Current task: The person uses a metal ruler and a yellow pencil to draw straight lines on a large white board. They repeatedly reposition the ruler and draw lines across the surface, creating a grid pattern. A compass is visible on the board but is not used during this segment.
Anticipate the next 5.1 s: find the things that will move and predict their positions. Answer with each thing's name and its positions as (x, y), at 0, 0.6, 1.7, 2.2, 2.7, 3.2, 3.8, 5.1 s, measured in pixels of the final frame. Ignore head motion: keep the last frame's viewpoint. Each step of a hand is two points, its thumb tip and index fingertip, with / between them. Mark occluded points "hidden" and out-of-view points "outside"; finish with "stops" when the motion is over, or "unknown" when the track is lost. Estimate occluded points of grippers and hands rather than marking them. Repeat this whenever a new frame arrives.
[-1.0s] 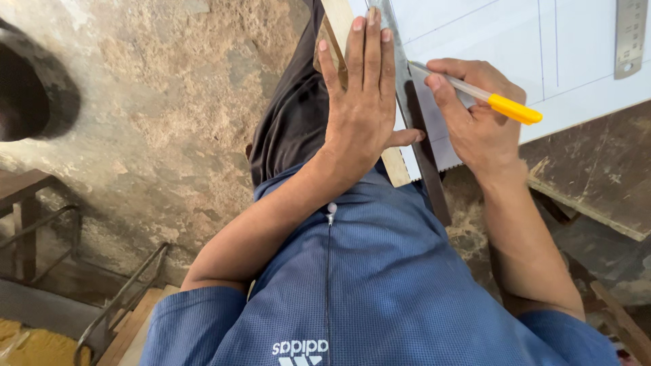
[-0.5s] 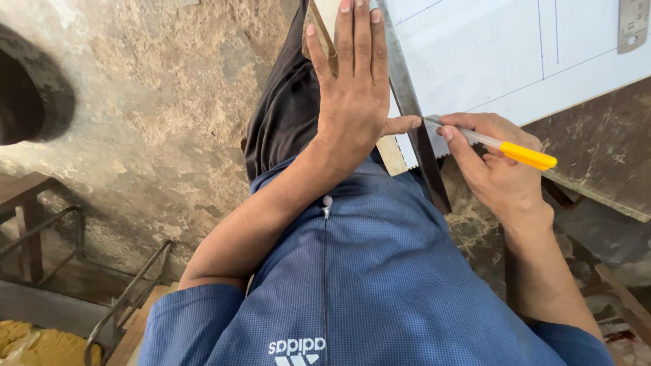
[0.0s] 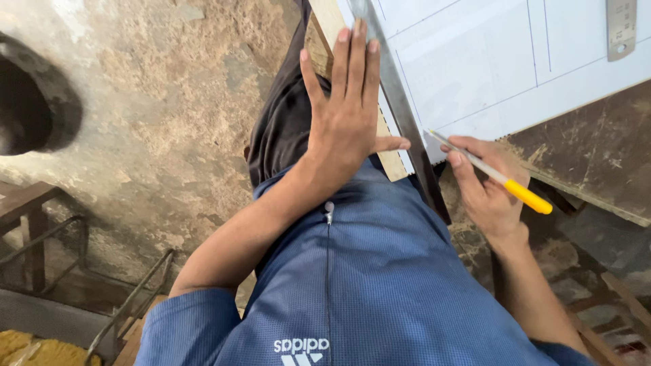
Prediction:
pen with yellow cap: (490, 172) (520, 189) (476, 175) (466, 178) (462, 181) (461, 180) (462, 177) (506, 206)
long steel ruler: (391, 81) (440, 78) (388, 92) (381, 68) (374, 57) (375, 56) (387, 85) (419, 27)
left hand: (409, 145)/(367, 39) (428, 159)/(434, 108) (406, 117)/(363, 15) (406, 125)/(353, 15) (405, 132)/(350, 21) (405, 130)/(352, 19) (402, 124)/(354, 19) (338, 117)/(320, 86)
right hand: (450, 145)/(452, 132) (505, 158)/(503, 149) (434, 149)/(442, 140) (425, 148)/(433, 141) (422, 149)/(429, 142) (422, 149)/(428, 143) (426, 146)/(435, 140) (493, 167)/(489, 155)

